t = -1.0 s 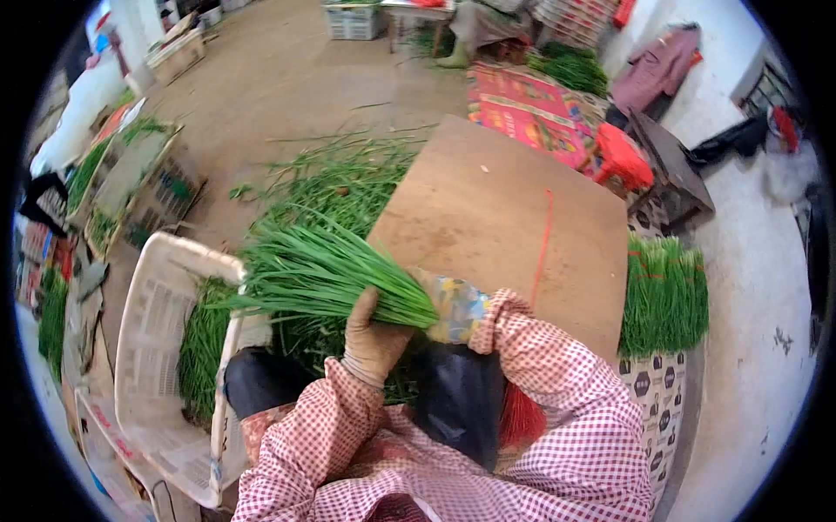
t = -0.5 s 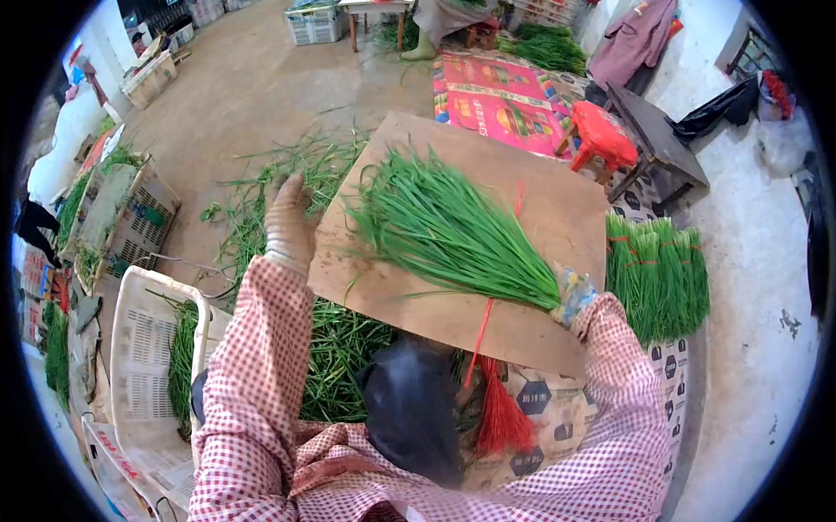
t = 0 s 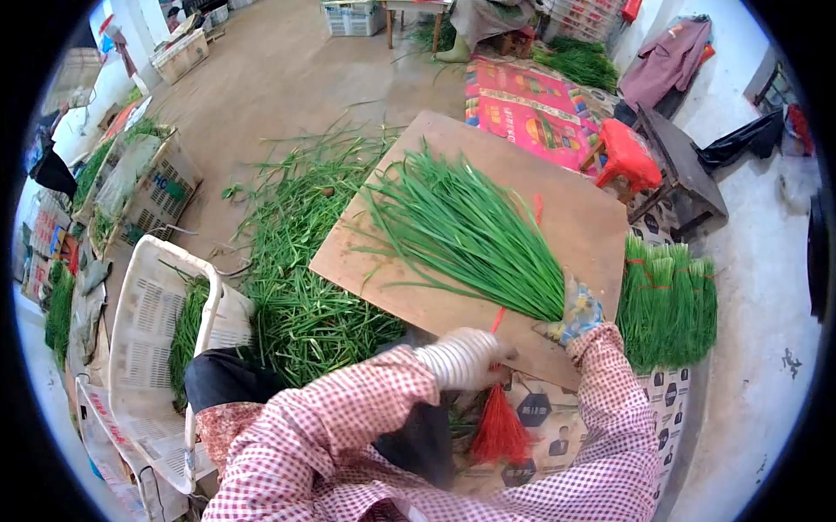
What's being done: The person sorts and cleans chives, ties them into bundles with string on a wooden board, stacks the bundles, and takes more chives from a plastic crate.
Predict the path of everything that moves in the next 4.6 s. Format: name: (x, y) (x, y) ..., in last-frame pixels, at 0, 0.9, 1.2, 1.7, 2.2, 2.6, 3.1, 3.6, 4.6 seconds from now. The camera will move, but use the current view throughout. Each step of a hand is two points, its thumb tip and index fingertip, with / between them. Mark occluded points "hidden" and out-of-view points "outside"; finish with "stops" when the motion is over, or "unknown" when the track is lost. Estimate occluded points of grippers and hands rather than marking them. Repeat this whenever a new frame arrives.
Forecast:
bunch of cleaned green chives: (473, 241) (476, 237) (477, 232) hidden hidden hidden hidden (479, 225) (479, 225)
white slotted plastic crate of chives: (167, 359) (167, 359) (167, 359) (169, 379) (178, 377) (177, 377) (177, 383) (171, 362) (171, 349)
large handful of untrimmed chives: hidden hidden hidden (193, 393) (228, 382) (222, 382) (226, 380) (206, 378) (112, 389)
left hand: (493, 370)/(505, 349) (373, 347)/(377, 334) (311, 489)/(321, 463) (187, 426)/(184, 420) (230, 424)/(220, 426) (220, 418)/(226, 422) (231, 426)/(231, 423) (212, 439)/(200, 419) (143, 458)/(151, 434)
right hand: (539, 332)/(569, 268) (525, 321)/(540, 268) (524, 276)/(527, 226) (195, 335)/(188, 325) (197, 337)/(194, 325) (197, 336)/(194, 325) (199, 335)/(196, 325) (198, 335)/(194, 325) (161, 345)/(169, 333)

